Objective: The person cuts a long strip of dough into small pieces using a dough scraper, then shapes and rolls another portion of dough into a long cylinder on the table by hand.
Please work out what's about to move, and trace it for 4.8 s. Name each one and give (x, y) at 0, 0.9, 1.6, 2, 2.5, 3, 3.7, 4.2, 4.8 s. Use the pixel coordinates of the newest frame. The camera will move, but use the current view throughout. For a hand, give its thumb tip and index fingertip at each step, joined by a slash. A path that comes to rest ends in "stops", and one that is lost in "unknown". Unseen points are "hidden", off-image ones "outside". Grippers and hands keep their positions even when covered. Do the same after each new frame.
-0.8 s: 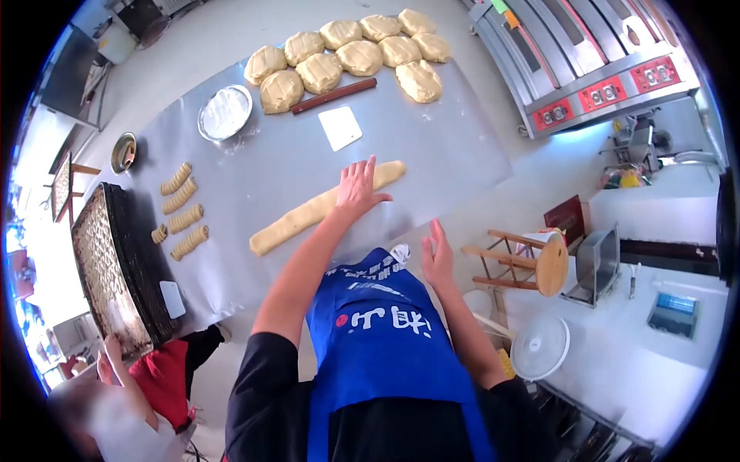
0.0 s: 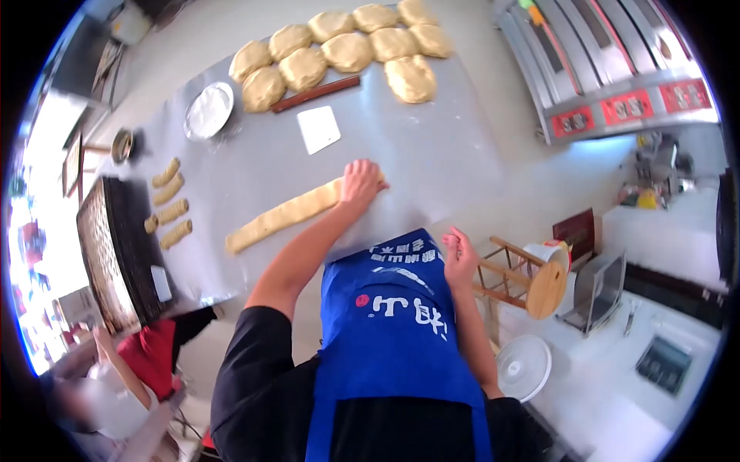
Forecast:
left hand: (389, 187)/(372, 170) (376, 186)/(344, 153) (359, 200)/(326, 169) (290, 202)/(255, 189) (239, 220)/(210, 220) (330, 219)/(308, 181) (319, 221)/(301, 191) (293, 230)/(273, 210) (265, 243)/(246, 224)
right hand: (452, 237)/(451, 228) (419, 187)/(416, 179) (406, 187)/(402, 180) (402, 194)/(398, 185) (412, 193)/(410, 183) (375, 215)/(373, 202) (353, 202)/(340, 169) stops

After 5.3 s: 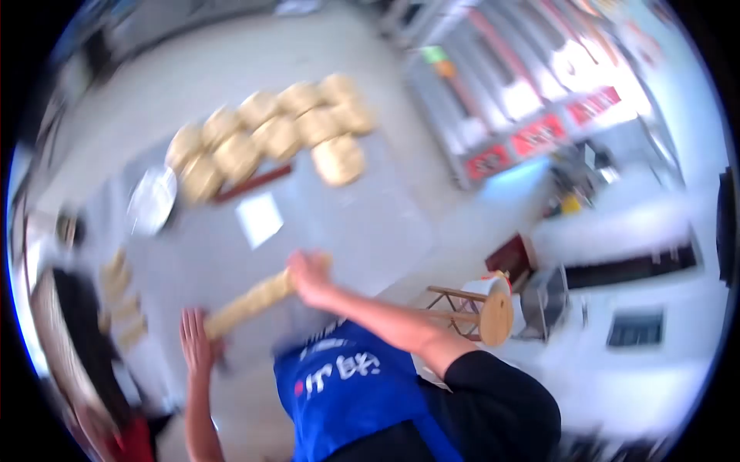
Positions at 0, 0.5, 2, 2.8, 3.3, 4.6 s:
long strip of dough: (261, 296) (269, 294) (259, 296) (253, 301) (249, 305) (297, 291)
left hand: (220, 339)/(199, 310) (271, 320)/(248, 284) (333, 293)/(324, 256) (315, 281)/(286, 257) (249, 300)/(216, 289) (365, 271)/(358, 251)
right hand: (298, 275)/(292, 257) (274, 306)/(269, 266) (338, 260)/(334, 246) (345, 254)/(341, 245) (346, 252)/(345, 242) (418, 274)/(425, 262)

